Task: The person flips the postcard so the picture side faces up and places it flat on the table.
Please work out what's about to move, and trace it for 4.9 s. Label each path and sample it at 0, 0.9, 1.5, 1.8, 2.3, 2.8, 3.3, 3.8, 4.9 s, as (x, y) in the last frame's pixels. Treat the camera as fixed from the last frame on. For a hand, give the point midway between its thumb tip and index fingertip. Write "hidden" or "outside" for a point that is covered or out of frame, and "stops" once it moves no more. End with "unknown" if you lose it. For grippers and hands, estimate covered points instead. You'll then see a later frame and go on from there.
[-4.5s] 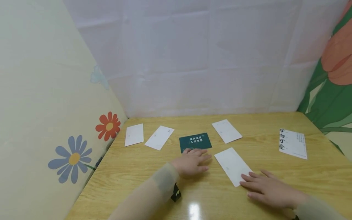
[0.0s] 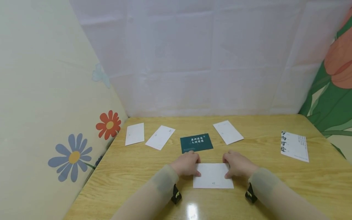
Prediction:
navy blue postcard with white back: (213, 175) (213, 175) (213, 176) (213, 175) (214, 169) (213, 161) (212, 160) (213, 164) (212, 170)
left hand: (189, 168) (189, 168) (187, 165) (187, 163) (188, 159) (188, 154) (187, 157) (187, 167) (188, 178)
right hand: (211, 169) (211, 169) (212, 165) (213, 163) (214, 156) (215, 154) (216, 158) (216, 169) (215, 180)

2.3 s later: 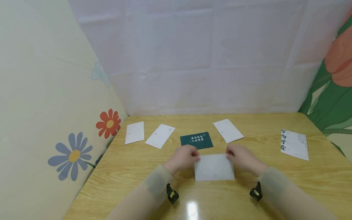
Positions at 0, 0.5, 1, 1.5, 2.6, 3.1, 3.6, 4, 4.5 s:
navy blue postcard with white back: (214, 167) (213, 159) (212, 159) (213, 163) (212, 168) (213, 168) (213, 168) (215, 169) (222, 170)
left hand: (188, 158) (188, 153) (187, 156) (187, 165) (188, 177) (188, 172) (189, 169) (191, 171) (197, 181)
right hand: (214, 155) (215, 152) (216, 156) (216, 167) (215, 178) (215, 178) (216, 176) (219, 174) (219, 166)

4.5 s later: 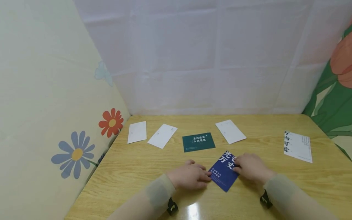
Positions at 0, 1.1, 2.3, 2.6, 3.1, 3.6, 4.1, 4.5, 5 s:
navy blue postcard with white back: (224, 171) (239, 166) (259, 156) (261, 152) (261, 147) (261, 141) stops
red postcard with white back: (162, 136) (162, 136) (162, 136) (162, 136) (163, 137) (163, 141) (163, 149) (162, 159) (187, 171)
left hand: (198, 181) (216, 186) (167, 148) (158, 145) (157, 147) (155, 153) (153, 163) (154, 176) (170, 190)
right hand: (221, 166) (223, 173) (241, 162) (243, 158) (244, 152) (245, 146) stops

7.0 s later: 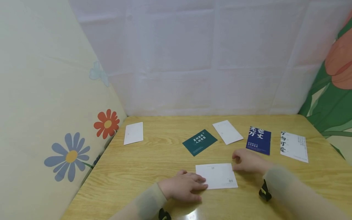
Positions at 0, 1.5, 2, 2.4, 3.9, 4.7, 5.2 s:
red postcard with white back: (216, 176) (215, 177) (215, 177) (215, 177) (215, 177) (214, 170) (212, 164)
left hand: (194, 190) (192, 172) (190, 170) (190, 169) (189, 167) (187, 160) (186, 155)
right hand: (220, 163) (214, 170) (214, 170) (214, 170) (214, 167) (213, 159) (213, 154)

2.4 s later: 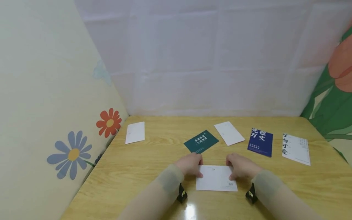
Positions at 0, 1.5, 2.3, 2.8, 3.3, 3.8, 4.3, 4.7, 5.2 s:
red postcard with white back: (216, 178) (216, 177) (215, 171) (213, 164) (214, 160) (213, 161) (213, 165) (213, 169) (213, 171)
left hand: (191, 170) (190, 167) (188, 160) (188, 155) (188, 154) (188, 158) (187, 166) (188, 172) (189, 179)
right hand: (215, 171) (215, 168) (215, 160) (215, 155) (215, 154) (216, 158) (219, 167) (218, 174) (218, 179)

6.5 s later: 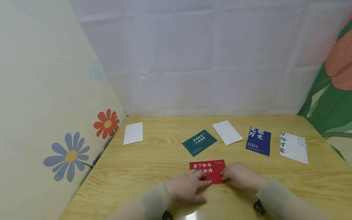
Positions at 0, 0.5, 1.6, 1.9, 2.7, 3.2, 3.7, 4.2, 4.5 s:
red postcard with white back: (208, 172) (207, 174) (185, 173) (175, 168) (166, 159) (167, 156) (167, 153) (167, 148) (167, 145)
white postcard: (228, 133) (228, 133) (227, 133) (228, 133) hidden hidden hidden (229, 141) (230, 143)
left hand: (198, 189) (196, 191) (172, 190) (163, 185) (157, 175) (158, 171) (160, 167) (160, 161) (161, 158)
right hand: (211, 181) (212, 177) (217, 145) (215, 145) unknown

